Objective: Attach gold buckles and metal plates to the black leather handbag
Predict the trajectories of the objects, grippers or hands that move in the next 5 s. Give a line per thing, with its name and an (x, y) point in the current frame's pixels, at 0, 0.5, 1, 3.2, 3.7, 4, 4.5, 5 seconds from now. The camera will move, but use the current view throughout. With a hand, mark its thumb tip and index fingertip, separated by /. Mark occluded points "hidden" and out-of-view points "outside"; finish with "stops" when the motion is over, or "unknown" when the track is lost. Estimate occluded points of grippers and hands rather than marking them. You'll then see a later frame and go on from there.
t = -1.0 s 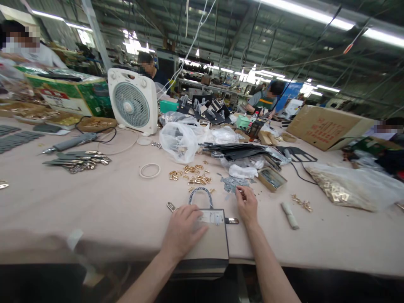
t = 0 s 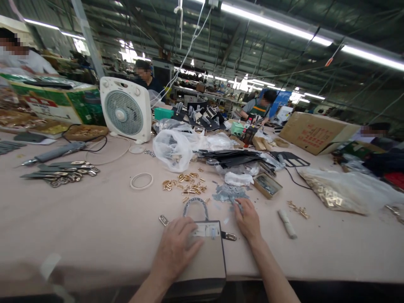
handful of small silver metal plates: hidden hidden hidden (260, 179) (259, 179) (266, 177) (265, 201) (257, 206)
right hand: (234, 205)/(233, 199) (232, 206)/(231, 196) (236, 215)/(232, 206) (259, 180)/(261, 180) (256, 179)/(258, 181) (263, 175)/(264, 178) (264, 198)/(262, 201) (269, 202)/(267, 196)

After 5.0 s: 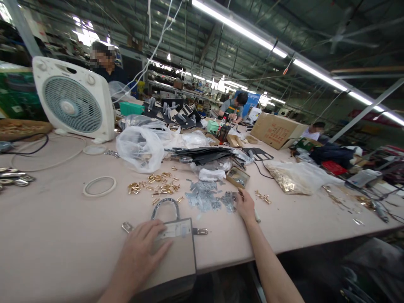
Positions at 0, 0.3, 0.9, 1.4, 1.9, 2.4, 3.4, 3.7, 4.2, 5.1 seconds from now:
black-edged handbag panel with handle: (168, 248) (168, 248) (168, 248) (173, 261) (172, 261) (171, 254) stops
small silver metal plate: hidden (234, 208) (211, 214) (168, 233) stops
left hand: (168, 239)/(166, 229) (168, 239)/(166, 229) (170, 248)/(164, 234) (170, 246)/(163, 233) (165, 245)/(163, 234) (168, 246)/(164, 232) (171, 241)/(167, 228) (170, 241)/(167, 229) (169, 242)/(166, 230) (153, 257)/(146, 236)
right hand: (238, 195)/(237, 190) (234, 209)/(236, 207) (210, 218)/(210, 213) (163, 236)/(165, 236) (164, 236)/(166, 234) (193, 226)/(194, 221) (235, 207)/(236, 206) (228, 203)/(227, 202) (213, 208)/(211, 206) (208, 208)/(209, 206)

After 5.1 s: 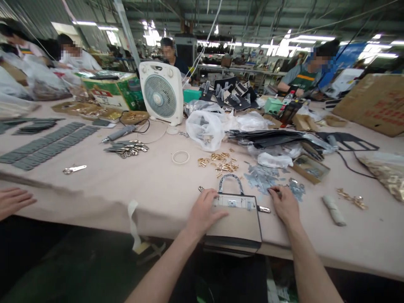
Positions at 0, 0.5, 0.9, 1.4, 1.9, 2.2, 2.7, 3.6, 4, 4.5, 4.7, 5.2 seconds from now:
gray wrapped cylindrical hand tool: (334, 210) (334, 210) (334, 210) (334, 210) (334, 210) (334, 210) (334, 210) (334, 210) (334, 210) (334, 210) (331, 204) (279, 189)
small silver metal plate: (270, 190) (273, 189) (269, 190) (215, 193) (215, 197) (216, 197) (210, 202) (214, 200) stops
left hand: (226, 214)/(221, 197) (222, 209)/(220, 197) (218, 208)/(219, 201) (215, 208)/(215, 199) (216, 206)/(215, 199) (220, 213)/(215, 197) (219, 211)/(214, 197) (217, 208)/(214, 194) (237, 217)/(249, 207) (246, 217)/(250, 207) stops
right hand: (271, 190)/(270, 189) (272, 190)/(269, 186) (268, 190)/(267, 187) (218, 192)/(215, 190) (217, 192)/(216, 190) (218, 195)/(217, 194) (212, 201)/(210, 200) (260, 209)/(261, 201) (253, 212)/(253, 204) (308, 198)/(320, 193) (317, 200)/(334, 199) (292, 177)/(278, 178)

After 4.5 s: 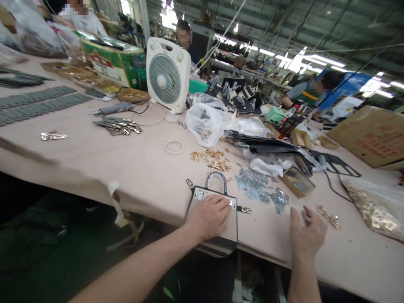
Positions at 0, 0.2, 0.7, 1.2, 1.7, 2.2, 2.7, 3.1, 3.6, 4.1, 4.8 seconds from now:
gray wrapped cylindrical hand tool: (306, 218) (311, 220) (268, 196) (240, 190) (238, 198) (251, 209) (240, 210) (242, 201) (248, 200) (242, 202) (228, 205)
left hand: (229, 218)/(234, 209) (229, 218)/(233, 210) (230, 217)/(233, 209) (230, 216)/(231, 209) (230, 216)/(230, 208) (232, 220)/(230, 199) (232, 220)/(230, 201) (233, 221)/(230, 199) (233, 221)/(229, 199) (222, 214)/(222, 198) (214, 204)/(218, 199)
right hand: (292, 210)/(305, 207) (299, 214)/(315, 216) (283, 187)/(268, 186) (248, 173)/(244, 183) (239, 189)/(235, 201) (265, 199)/(255, 208) (245, 201)/(237, 211) (255, 185)/(248, 196) (255, 187)/(247, 199) (250, 190)/(244, 199) (242, 194)/(236, 205)

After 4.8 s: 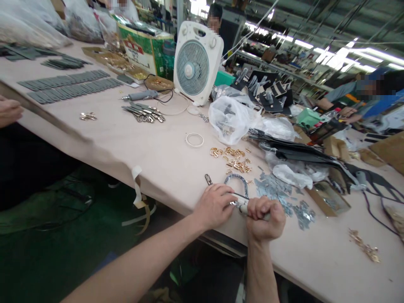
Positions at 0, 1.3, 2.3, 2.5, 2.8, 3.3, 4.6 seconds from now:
gray wrapped cylindrical hand tool: (255, 212) (248, 200) (246, 197) (245, 200) (253, 197) (244, 198) (239, 196)
right hand: (274, 204)/(264, 214) (250, 186)/(243, 198) (254, 179)/(248, 191) (249, 187)/(242, 199) (265, 182)/(258, 195) (255, 186)/(250, 200) (240, 181)/(239, 196)

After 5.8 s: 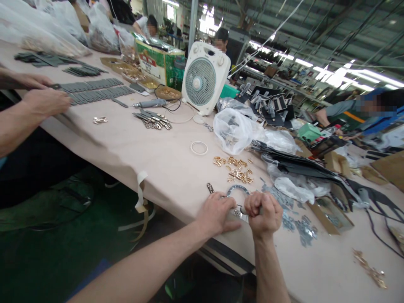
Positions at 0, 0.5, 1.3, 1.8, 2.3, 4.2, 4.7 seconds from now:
gray wrapped cylindrical hand tool: (254, 209) (252, 211) (237, 195) (232, 190) (224, 193) (228, 198) (314, 241)
left hand: (240, 228)/(236, 209) (240, 227)/(236, 210) (221, 217)/(223, 199) (222, 213)/(220, 208) (222, 212)/(217, 205) (226, 223)/(223, 201) (229, 219)/(229, 195)
right hand: (263, 194)/(258, 209) (258, 200)/(252, 215) (250, 179)/(243, 191) (239, 172)/(235, 182) (222, 179)/(221, 192) (230, 184)/(227, 199) (340, 227)/(326, 234)

